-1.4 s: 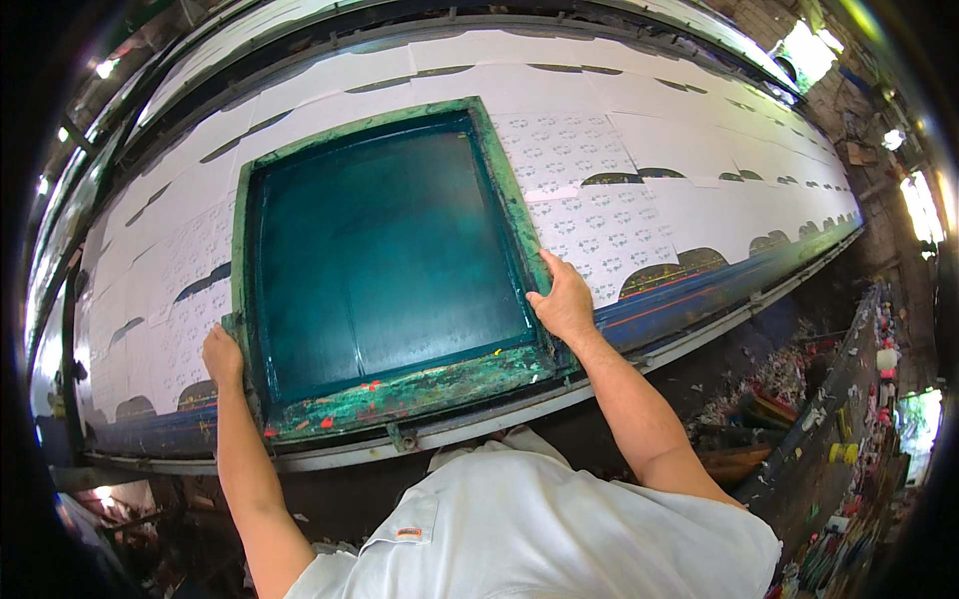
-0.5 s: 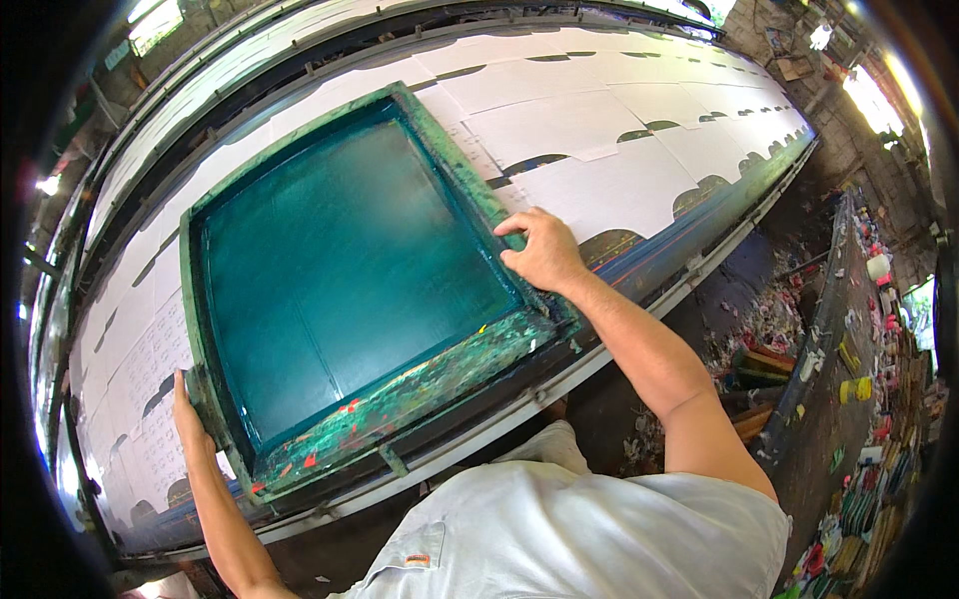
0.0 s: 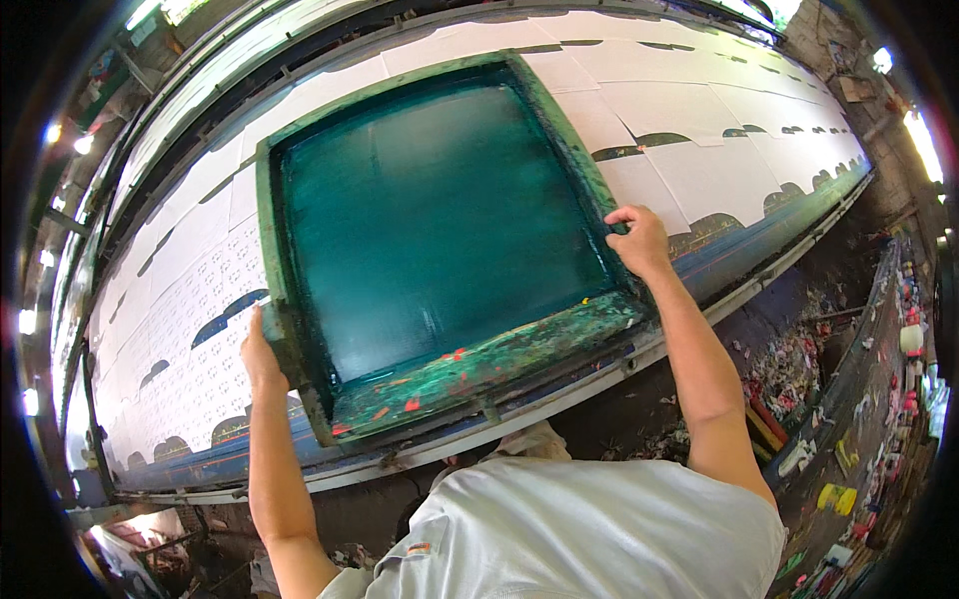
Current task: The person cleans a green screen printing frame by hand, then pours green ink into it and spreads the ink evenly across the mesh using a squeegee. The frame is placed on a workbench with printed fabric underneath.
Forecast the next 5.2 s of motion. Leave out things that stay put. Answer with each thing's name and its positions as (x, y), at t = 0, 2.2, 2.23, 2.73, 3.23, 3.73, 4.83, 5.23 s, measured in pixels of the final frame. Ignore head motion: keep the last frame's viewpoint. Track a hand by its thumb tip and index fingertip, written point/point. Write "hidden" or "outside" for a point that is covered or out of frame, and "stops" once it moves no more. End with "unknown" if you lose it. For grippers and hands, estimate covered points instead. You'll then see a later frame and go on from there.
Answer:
green screen printing frame: (437, 232) (534, 247) (532, 245) (530, 236) (523, 222) (524, 225) (512, 223) (520, 223)
paint-stained wooden squeegee: (487, 367) (578, 315) (576, 312) (596, 320) (576, 294) (502, 152) (476, 107) (491, 125)
left hand: (255, 307)/(277, 312) (401, 287)/(393, 299) (401, 287)/(392, 299) (413, 281)/(390, 294) (401, 282)/(392, 295) (375, 303)/(383, 318) (374, 311)/(383, 327) (373, 303)/(380, 317)
right hand: (610, 238)/(609, 221) (607, 311)/(581, 306) (608, 309)/(582, 303) (624, 313)/(601, 306) (599, 283)/(574, 274) (516, 152)/(494, 149) (490, 106)/(469, 101) (506, 130)/(484, 127)

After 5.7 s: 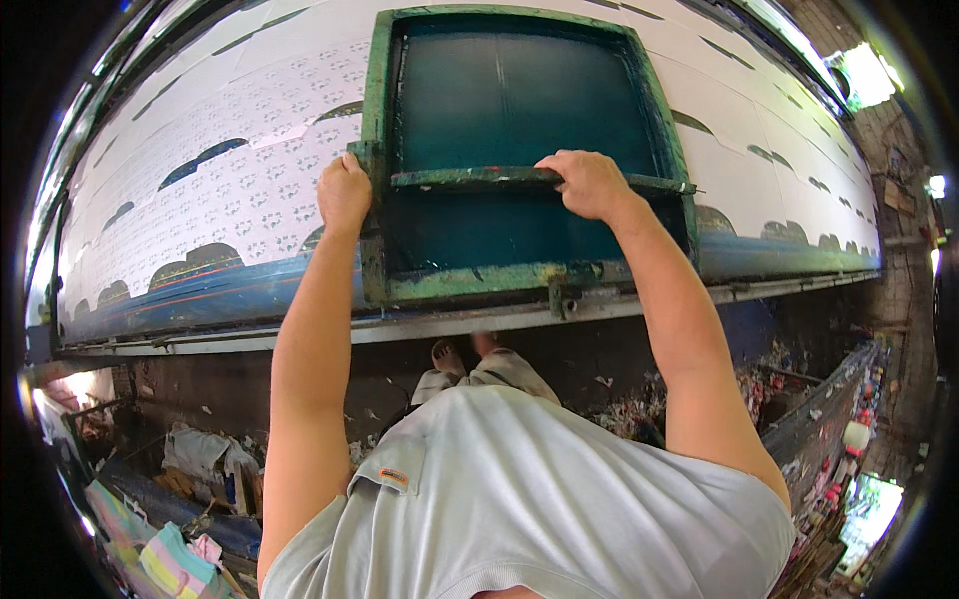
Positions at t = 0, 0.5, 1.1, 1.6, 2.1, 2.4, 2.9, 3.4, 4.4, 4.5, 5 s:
green screen printing frame: (524, 142) (527, 138) (548, 141) (550, 146) (610, 132) (693, 144) (772, 175) (783, 183) (755, 184) (761, 186) (774, 187)
paint-stained wooden squeegee: (542, 178) (549, 254) (561, 259) (560, 269) (635, 251) (720, 243) (784, 256) (791, 260) (797, 258) (797, 258) (796, 247)
left hand: (348, 153)/(349, 167) (345, 144)/(343, 159) (318, 155)/(311, 171) (316, 157)/(314, 186) (358, 114)/(376, 142) (496, 73)/(501, 107) (698, 130)/(689, 143) (732, 158)/(723, 169) (714, 167)/(694, 184) (721, 167)/(699, 183) (732, 167)/(708, 171)
right hand: (560, 185)/(539, 171) (542, 278)/(542, 240) (668, 203)/(679, 181) (662, 199)/(677, 167) (710, 179)/(714, 153) (760, 189)/(763, 167) (805, 219)/(809, 200) (808, 224)/(813, 206) (810, 272)/(808, 261) (808, 267)/(806, 259) (806, 250)/(798, 241)

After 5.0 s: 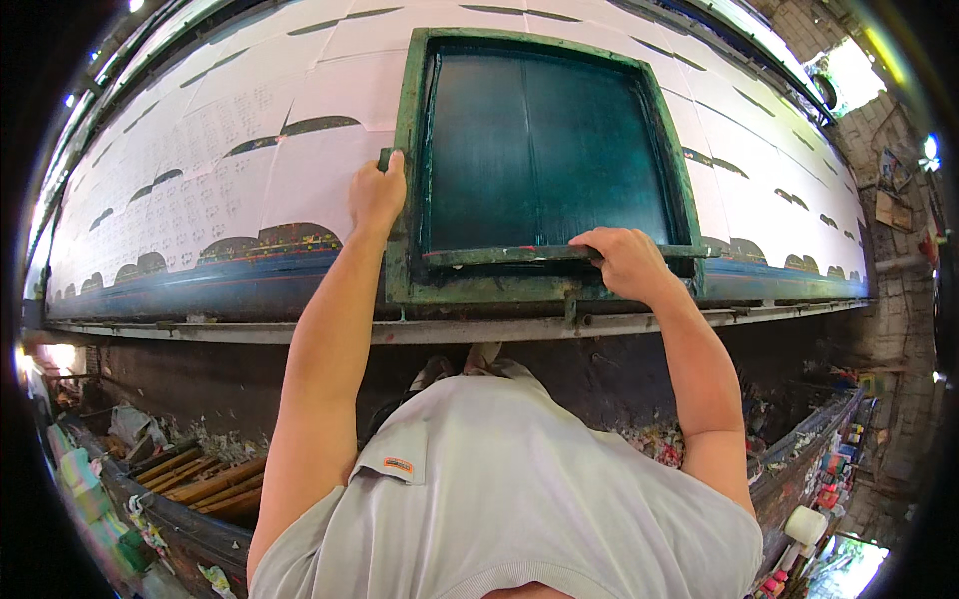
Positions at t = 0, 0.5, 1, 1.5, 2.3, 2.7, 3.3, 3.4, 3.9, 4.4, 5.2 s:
green screen printing frame: (542, 162) (536, 162) (538, 168) (528, 161) (530, 168) (535, 166) (549, 164) (548, 160) (563, 163) (561, 167) (683, 171)
paint-stained wooden squeegee: (566, 253) (554, 235) (548, 106) (537, 52) (540, 64) (552, 160) (567, 270) (567, 269) (570, 274) (569, 285) (706, 266)
left hand: (396, 154)/(382, 170) (381, 162)/(381, 174) (370, 172)/(370, 187) (366, 180)/(365, 193) (365, 177)/(365, 193) (371, 163)/(369, 177) (373, 152)/(368, 161) (368, 153)/(363, 160) (334, 168)/(325, 181) (341, 163)/(327, 184) (480, 97)/(489, 127)
right hand: (602, 257)/(576, 242) (586, 240)/(562, 217) (561, 112)/(543, 99) (555, 60)/(534, 47) (557, 69)/(536, 62) (578, 166)/(554, 154) (557, 289)/(560, 258) (556, 296)/(560, 261) (676, 224)/(685, 203) (668, 222)/(681, 191) (755, 207)/(755, 192)

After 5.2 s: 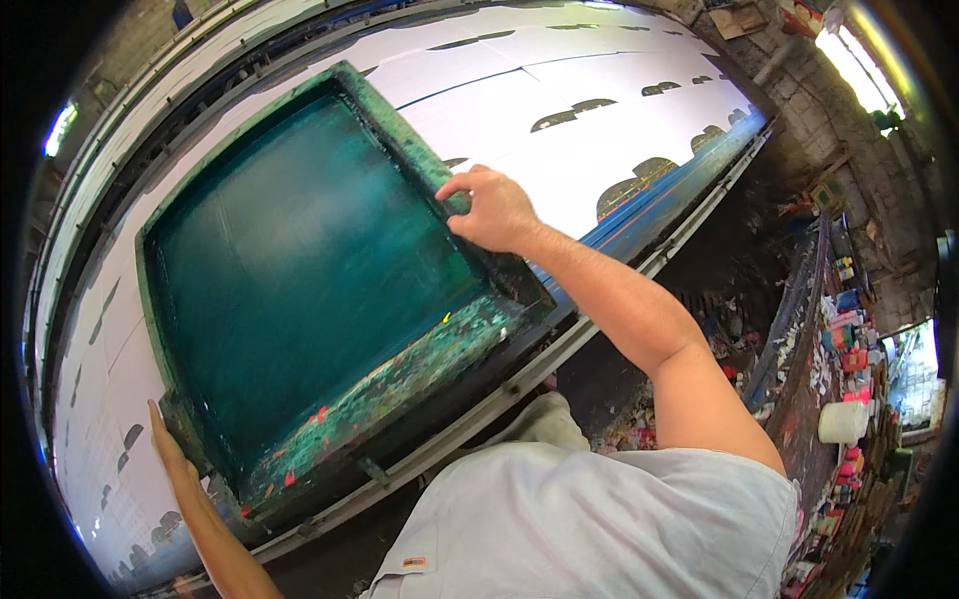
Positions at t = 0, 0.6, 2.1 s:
green screen printing frame: (318, 285) (521, 161) (543, 165)
paint-stained wooden squeegee: (387, 401) (598, 253) (613, 233)
left hand: (148, 398)/(178, 397) (338, 253)/(358, 260) (437, 222)/(427, 252)
right hand: (456, 219)/(444, 198) (622, 153)/(616, 142) (652, 213)/(637, 207)

